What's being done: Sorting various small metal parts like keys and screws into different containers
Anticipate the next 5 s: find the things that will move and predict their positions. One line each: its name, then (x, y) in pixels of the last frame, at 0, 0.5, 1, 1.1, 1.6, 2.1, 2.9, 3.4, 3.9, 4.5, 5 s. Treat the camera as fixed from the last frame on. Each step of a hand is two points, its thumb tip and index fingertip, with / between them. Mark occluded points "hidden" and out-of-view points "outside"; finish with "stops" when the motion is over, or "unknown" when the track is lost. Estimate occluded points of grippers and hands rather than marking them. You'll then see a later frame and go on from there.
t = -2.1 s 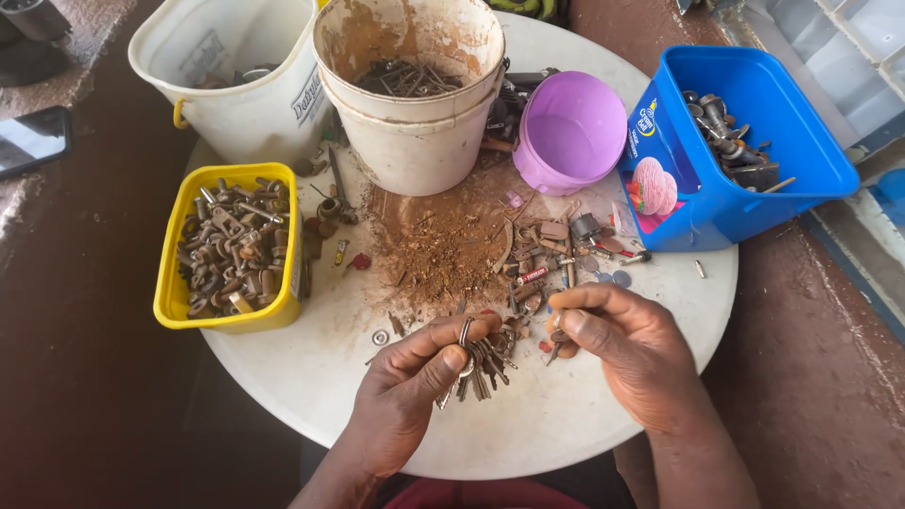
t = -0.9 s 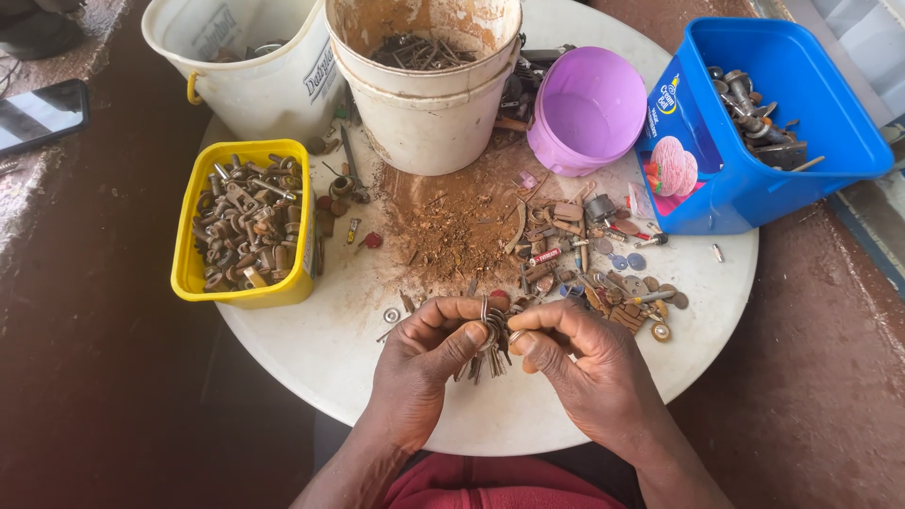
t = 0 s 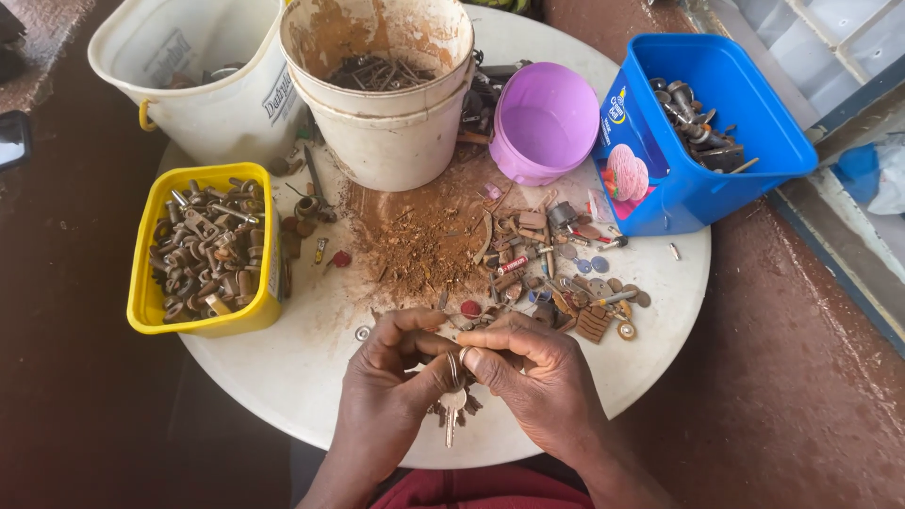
bunch of keys on a ring: (454, 394) (453, 379) (460, 381) (459, 377) (447, 372) (447, 376) (484, 410) (482, 400) (478, 429) (486, 395) (486, 400)
single silver key: (452, 406) (460, 389) (467, 386) (468, 385) (455, 386) (451, 397) (492, 422) (493, 403) (486, 448) hidden hidden
left hand: (461, 360)/(443, 323) (452, 348)/(453, 340) (450, 343)/(446, 344) (455, 345)/(454, 342) (443, 350)/(439, 350) (449, 353)/(443, 357) (486, 376)/(490, 370) (474, 367)/(474, 368) (487, 403)/(492, 397) (507, 419)/(502, 367) (495, 418)/(499, 371)
right hand: (466, 357)/(455, 341) (473, 356)/(463, 340) (482, 354)/(481, 349) (478, 354)/(475, 347) (475, 368)/(474, 366) (473, 370)/(474, 369) (506, 380)/(499, 366) (500, 383)/(501, 374) (499, 401)/(498, 388) (502, 374)/(502, 365) (494, 381)/(501, 373)

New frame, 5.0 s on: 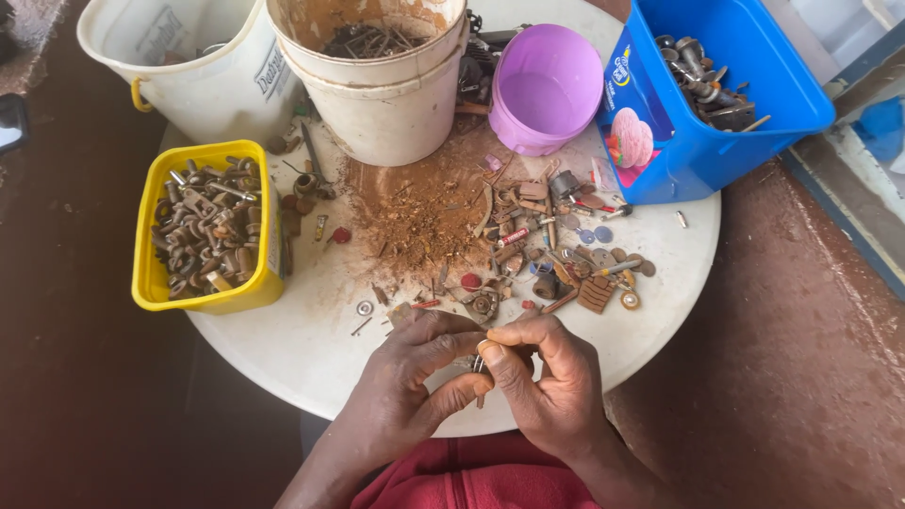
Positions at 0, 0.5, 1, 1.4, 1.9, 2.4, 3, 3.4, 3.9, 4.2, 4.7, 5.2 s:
bunch of keys on a ring: (479, 368) (476, 365) (461, 345) (476, 347) (472, 349) (478, 333) (478, 343) (472, 293) (459, 283) (441, 286) (484, 277) (509, 271)
left hand: (488, 385)/(492, 339) (494, 387)/(479, 347) (466, 358)/(461, 357) (474, 384)/(472, 373) (459, 380)/(461, 364) (459, 360)/(456, 362) (464, 365)/(459, 364) (443, 274)/(438, 284) (424, 242)/(431, 251) (395, 243)/(408, 246) (448, 292)/(465, 250) (481, 332)/(503, 271)
right hand: (488, 349)/(495, 342) (487, 354)/(495, 344) (458, 362)/(468, 354) (492, 332)/(494, 333) (487, 341)/(491, 342) (490, 331)/(489, 321) (490, 338)/(485, 329) (490, 314)/(494, 279) (491, 323)/(481, 303) (607, 288)/(600, 271) (475, 326)/(494, 239) (503, 294)/(496, 241)

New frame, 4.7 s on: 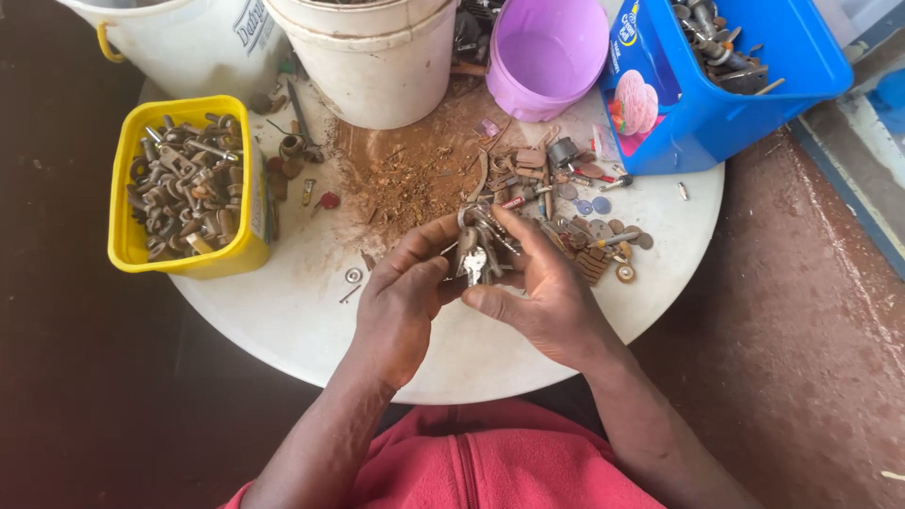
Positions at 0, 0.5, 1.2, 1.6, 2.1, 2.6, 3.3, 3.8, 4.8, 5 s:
bunch of keys on a ring: (481, 250) (507, 246) (705, 20) stops
long rusty metal rod: (547, 195) (547, 195) (547, 195) (547, 195) (521, 205) (518, 194) stops
left hand: (442, 265)/(462, 221) (474, 305)/(499, 243) (469, 303)/(492, 273) (432, 275)/(449, 250) (414, 278)/(424, 252) (398, 296)/(409, 261) (424, 276)/(435, 262) (493, 226)/(498, 221) (493, 203)/(497, 186) (460, 228)/(475, 206)
right hand: (469, 299)/(492, 211) (499, 267)/(494, 214) (779, 48)/(782, 4) (580, 190)/(573, 162) (537, 206)/(511, 191) (627, 273)/(622, 234) (687, 240)/(682, 219) (672, 197)/(669, 180) (648, 195)/(633, 178) (634, 193)/(615, 181)

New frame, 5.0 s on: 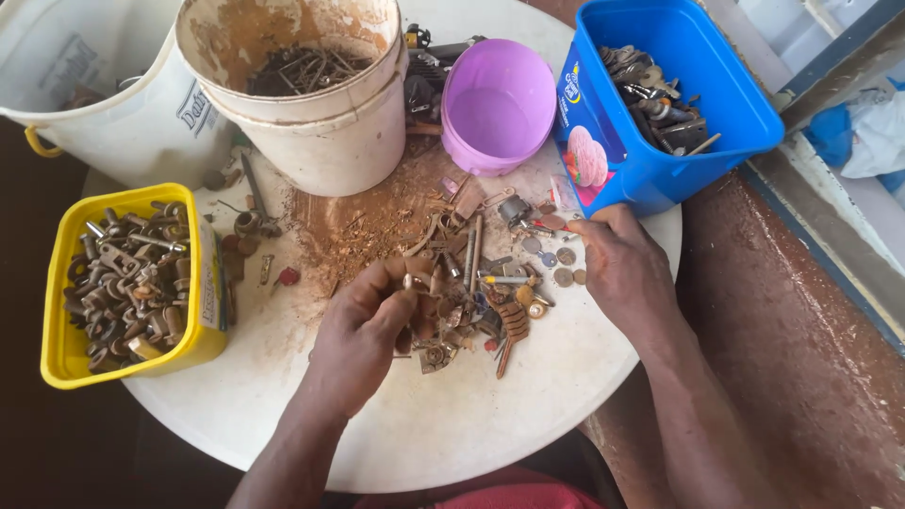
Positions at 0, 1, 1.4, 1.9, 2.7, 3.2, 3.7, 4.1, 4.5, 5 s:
left hand: (415, 301)/(430, 275) (426, 310)/(455, 293) (454, 333)/(469, 311) (440, 331)/(458, 317) (435, 337)/(452, 320) (417, 323)/(452, 318) (413, 324)/(446, 310) (392, 328)/(416, 329) (400, 337)/(423, 334) (420, 344)/(460, 337)
right hand: (589, 240)/(570, 229) (511, 311)/(508, 298) (596, 242)/(574, 218) (575, 255)/(554, 232) (533, 238)/(535, 230) (529, 242)/(546, 247) (479, 303)/(468, 292) (576, 235)/(556, 214) (581, 259)/(563, 235) (476, 322)/(461, 310)

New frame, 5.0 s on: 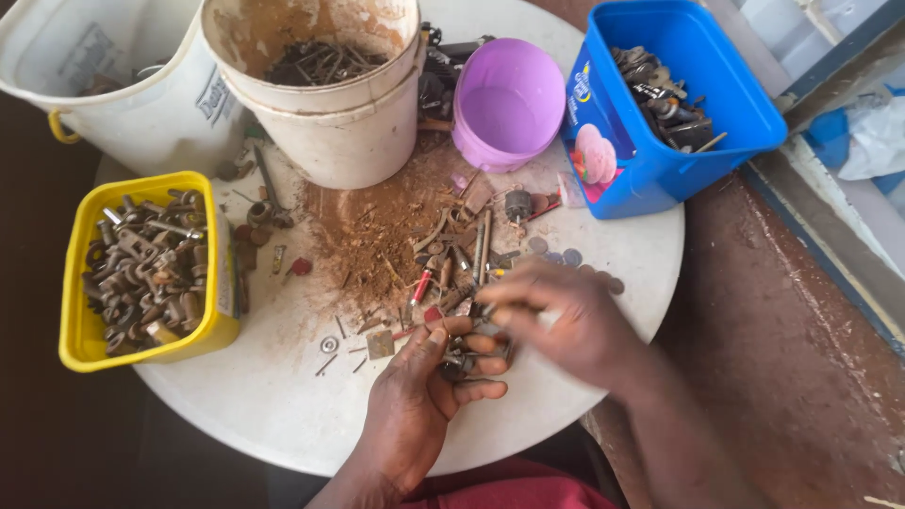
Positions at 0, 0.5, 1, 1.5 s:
ribbed rusty metal piece: (521, 313) (518, 314) (492, 322) (462, 332)
left hand: (439, 332)/(477, 327) (416, 329)/(451, 323) (391, 332)/(408, 319) (402, 333)/(421, 322)
right hand: (495, 311)/(481, 299) (519, 305)/(519, 271) (454, 330)/(442, 315) (559, 297)/(554, 274)

